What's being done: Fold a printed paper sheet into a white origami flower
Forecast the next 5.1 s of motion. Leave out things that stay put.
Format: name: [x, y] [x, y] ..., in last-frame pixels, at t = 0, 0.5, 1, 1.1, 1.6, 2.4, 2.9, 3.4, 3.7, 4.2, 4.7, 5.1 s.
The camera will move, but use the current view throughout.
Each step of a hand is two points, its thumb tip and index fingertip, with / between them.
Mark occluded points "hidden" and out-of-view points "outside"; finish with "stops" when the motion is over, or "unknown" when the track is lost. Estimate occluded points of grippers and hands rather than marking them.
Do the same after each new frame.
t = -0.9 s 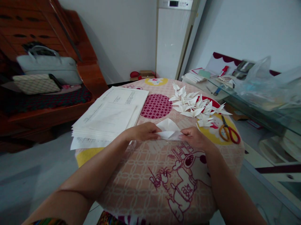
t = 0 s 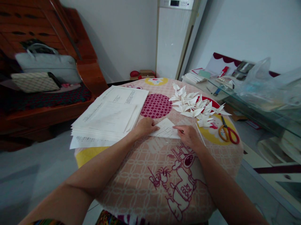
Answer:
left hand: [158, 128]/[153, 130] [157, 127]/[153, 129] [157, 127]/[153, 129] [157, 127]/[153, 129] [161, 129]/[167, 127] [167, 135]/[170, 126] [167, 135]/[170, 126] [166, 137]/[170, 127] [166, 137]/[170, 126] [165, 137]/[170, 125] [151, 135]/[162, 125] [140, 127]/[154, 118]
right hand: [179, 131]/[172, 127] [179, 130]/[172, 127] [179, 129]/[173, 126] [179, 130]/[172, 126] [178, 130]/[172, 126] [182, 130]/[177, 126] [182, 127]/[179, 124] [171, 137]/[169, 137] [183, 139]/[180, 140] [176, 134]/[174, 135] stops

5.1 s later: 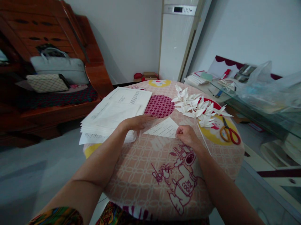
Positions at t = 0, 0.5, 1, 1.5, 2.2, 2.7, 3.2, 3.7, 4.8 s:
white square printed paper sheet: [166, 129] [169, 129] [168, 131] [167, 117] [170, 131] [167, 125] [172, 131] stops
left hand: [144, 126]/[157, 118] [161, 126]/[165, 120] [161, 127]/[166, 119] [160, 116]/[156, 116] [164, 120]/[165, 117] [162, 114]/[162, 111] [173, 151]/[180, 128] [170, 143]/[176, 135] [159, 136]/[153, 137]
right hand: [178, 135]/[177, 136] [181, 128]/[179, 124] [179, 130]/[177, 125] [189, 121]/[189, 126] [186, 121]/[184, 121] [182, 126]/[180, 120] [182, 128]/[183, 119] [181, 138]/[181, 125] [184, 143]/[181, 143]

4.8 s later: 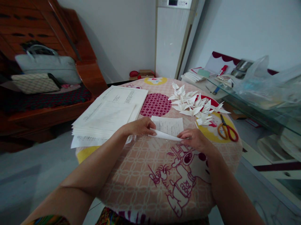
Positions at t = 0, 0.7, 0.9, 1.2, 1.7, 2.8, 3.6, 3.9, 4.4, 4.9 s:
white square printed paper sheet: [167, 129] [172, 127] [173, 125] [175, 127] [173, 136] [171, 133] stops
left hand: [156, 136]/[150, 137] [161, 124]/[157, 122] [160, 129]/[160, 125] [162, 126]/[162, 124] [155, 136]/[159, 140] [158, 127]/[154, 130] [158, 126]/[154, 131] [158, 126]/[154, 131] [158, 126]/[154, 130] [161, 128]/[170, 127]
right hand: [182, 143]/[179, 142] [186, 128]/[186, 126] [188, 127]/[188, 120] [182, 139]/[179, 129] [180, 148]/[178, 147] [186, 134]/[185, 130] stops

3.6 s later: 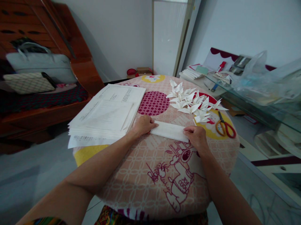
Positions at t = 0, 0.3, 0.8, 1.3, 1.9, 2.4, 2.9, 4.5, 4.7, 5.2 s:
left hand: [156, 124]/[152, 129] [156, 124]/[152, 129] [156, 124]/[152, 129] [159, 126]/[167, 125] [161, 135]/[174, 137] [164, 135]/[171, 132] [165, 135]/[171, 131] unknown
right hand: [185, 131]/[183, 130] [184, 131]/[183, 129] [184, 131]/[183, 128] [184, 131]/[183, 128] [184, 129]/[181, 128] [172, 137]/[170, 137] [188, 142]/[186, 142] outside outside [162, 196]/[161, 200]

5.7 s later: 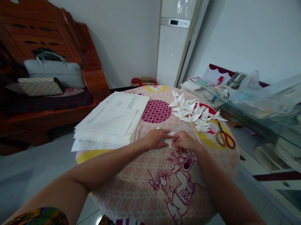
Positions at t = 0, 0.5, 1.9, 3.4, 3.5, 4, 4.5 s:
white square printed paper sheet: [170, 138] [167, 139] [171, 142] [166, 126] [167, 126] [170, 140] [171, 137]
left hand: [167, 146]/[173, 138] [156, 143]/[166, 137] [160, 139]/[163, 126] [163, 125]/[158, 130] [164, 125]/[158, 130] [166, 133]/[170, 119] [160, 134]/[162, 136]
right hand: [172, 146]/[173, 145] [177, 148]/[178, 147] [175, 137]/[175, 132] [174, 129]/[175, 124] [174, 129]/[175, 125] [176, 132]/[174, 133] [180, 130]/[178, 132]

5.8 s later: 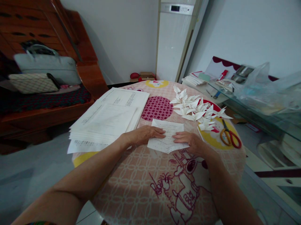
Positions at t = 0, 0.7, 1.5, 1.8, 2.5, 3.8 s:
left hand: [153, 140]/[166, 138] [154, 142]/[152, 144] [155, 133]/[149, 136] [155, 133]/[150, 137] [156, 133]/[150, 138] [155, 132]/[149, 135]
right hand: [179, 147]/[173, 142] [182, 145]/[185, 150] [182, 142]/[179, 127] [182, 141]/[178, 134] stops

